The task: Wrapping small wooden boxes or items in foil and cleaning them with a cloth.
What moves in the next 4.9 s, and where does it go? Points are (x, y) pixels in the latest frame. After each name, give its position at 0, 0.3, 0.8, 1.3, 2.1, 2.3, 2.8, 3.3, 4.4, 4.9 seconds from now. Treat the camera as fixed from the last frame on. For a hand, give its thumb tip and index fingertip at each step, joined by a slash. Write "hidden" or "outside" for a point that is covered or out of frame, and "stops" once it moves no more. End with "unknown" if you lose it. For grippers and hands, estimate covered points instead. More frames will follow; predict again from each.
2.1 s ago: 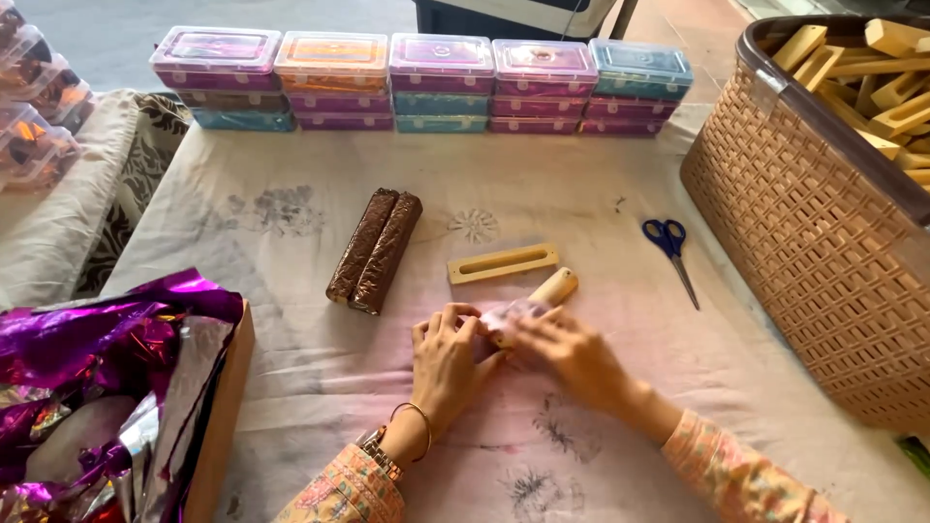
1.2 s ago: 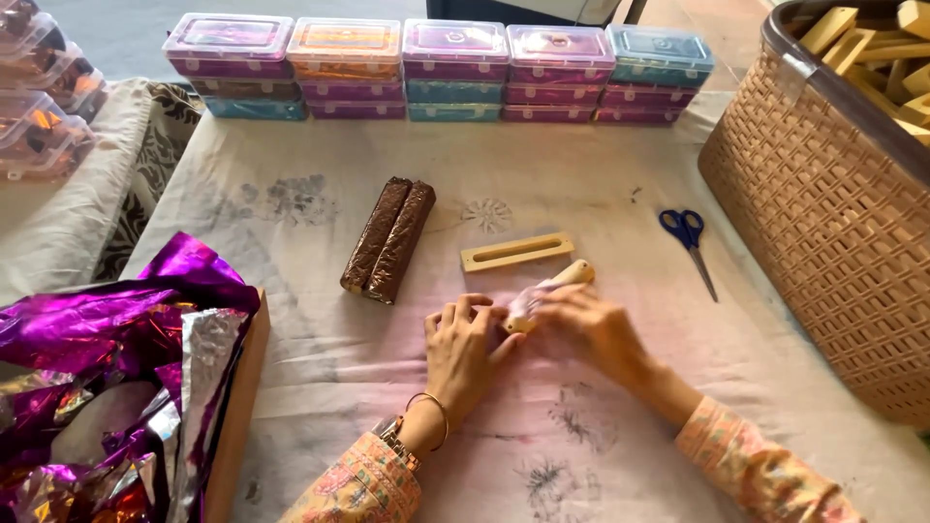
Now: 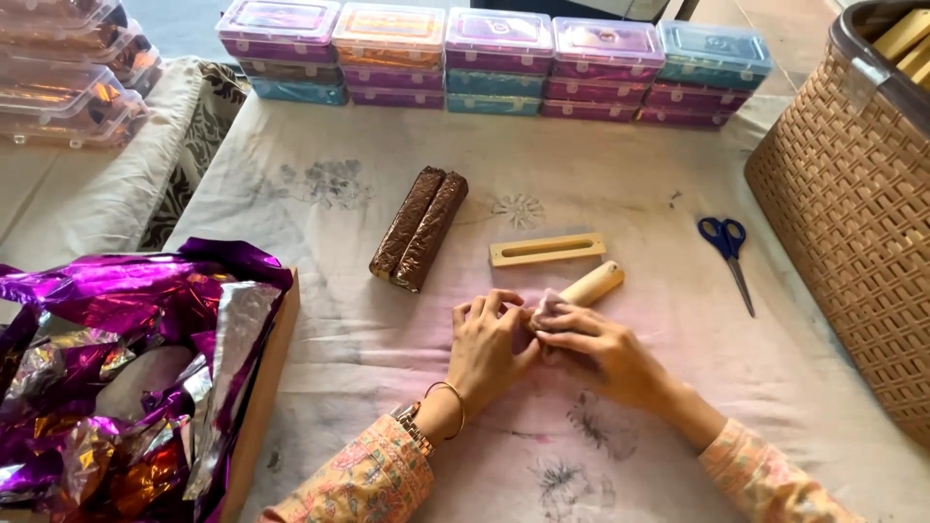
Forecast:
wooden box half with rounded back: (578, 296) (572, 298) (581, 314) (561, 184) (553, 223) stops
wooden box half with slot: (546, 250) (546, 250) (546, 250) (546, 250) (577, 276) (567, 276) (575, 275) (578, 287) (586, 291) (588, 289)
pale pink cloth: (552, 312) (604, 272) (594, 338) (597, 323) (601, 298) (602, 292) (556, 312) (551, 322) (576, 311) (574, 308)
left hand: (540, 340)/(526, 314) (546, 341)/(526, 314) (558, 349)/(545, 330) (577, 396)/(578, 388) (549, 347)/(551, 314) (549, 352)/(543, 321) (557, 346)/(537, 302) (545, 340)/(533, 294) stops
right hand: (564, 348)/(554, 324) (593, 307)/(585, 288) (573, 344)/(556, 305) (549, 195)/(545, 171) (580, 313)/(553, 288) (578, 309)/(593, 274) (557, 327)/(549, 299) (559, 336)/(552, 304) (561, 337)/(544, 319) (562, 340)/(542, 314)

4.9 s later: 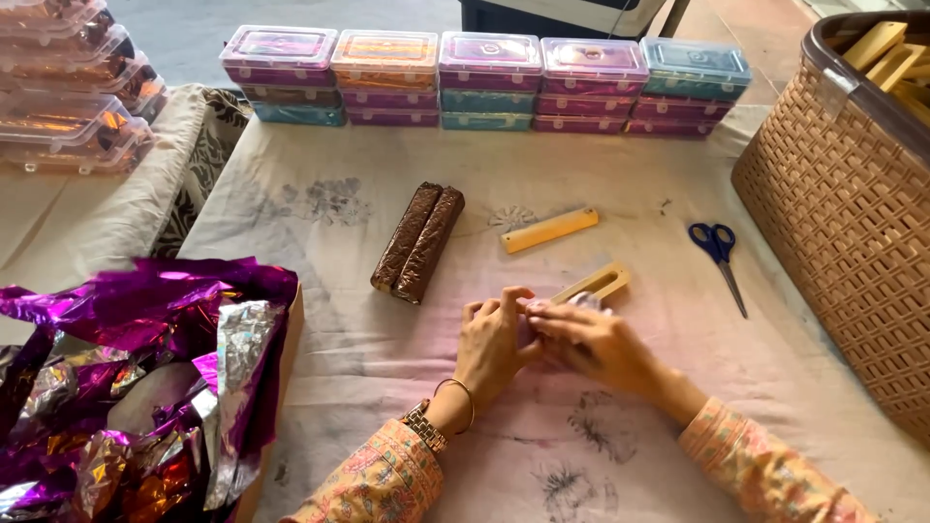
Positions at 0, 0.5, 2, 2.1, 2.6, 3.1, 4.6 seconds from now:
right hand: (558, 343)/(538, 317) (555, 341)/(543, 321) (552, 337)/(543, 313) (555, 338)/(545, 318) (569, 330)/(559, 313) (561, 333)/(541, 311) (570, 325)/(553, 304)

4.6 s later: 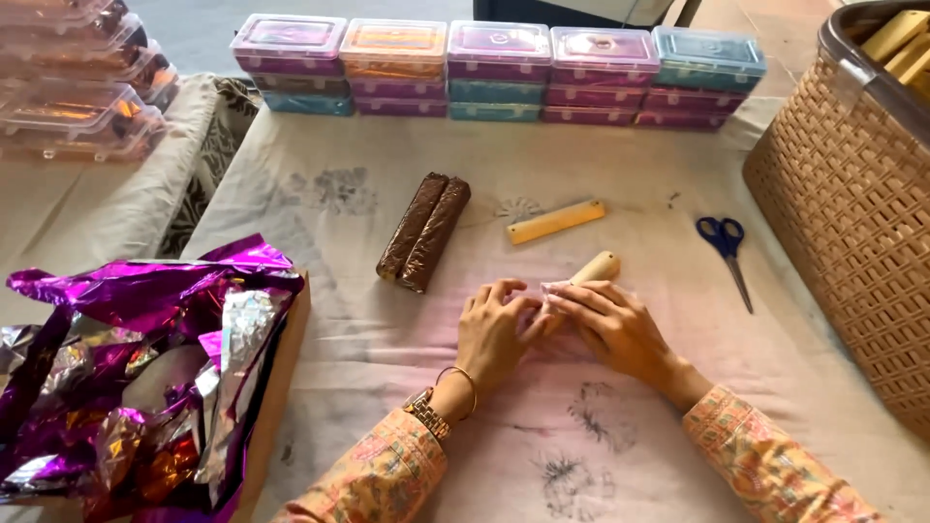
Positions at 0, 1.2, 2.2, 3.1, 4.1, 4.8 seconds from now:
wooden box half with rounded back: (555, 221) (555, 221) (555, 221) (552, 226) (564, 282) (567, 282)
wooden box half with slot: (581, 285) (579, 286) (579, 282) (566, 288) stops
pale pink cloth: (557, 295) (612, 290) (548, 301) (702, 262) stops
left hand: (544, 316)/(534, 302) (548, 323)/(528, 262) (542, 322)/(523, 260) (515, 304)/(521, 290) (528, 298)/(522, 270) (521, 300)/(517, 265)
right hand: (574, 316)/(556, 295) (588, 305)/(572, 283) (556, 330)/(543, 303) (571, 231)/(565, 206) (587, 291)/(573, 267) (596, 300)/(580, 266)

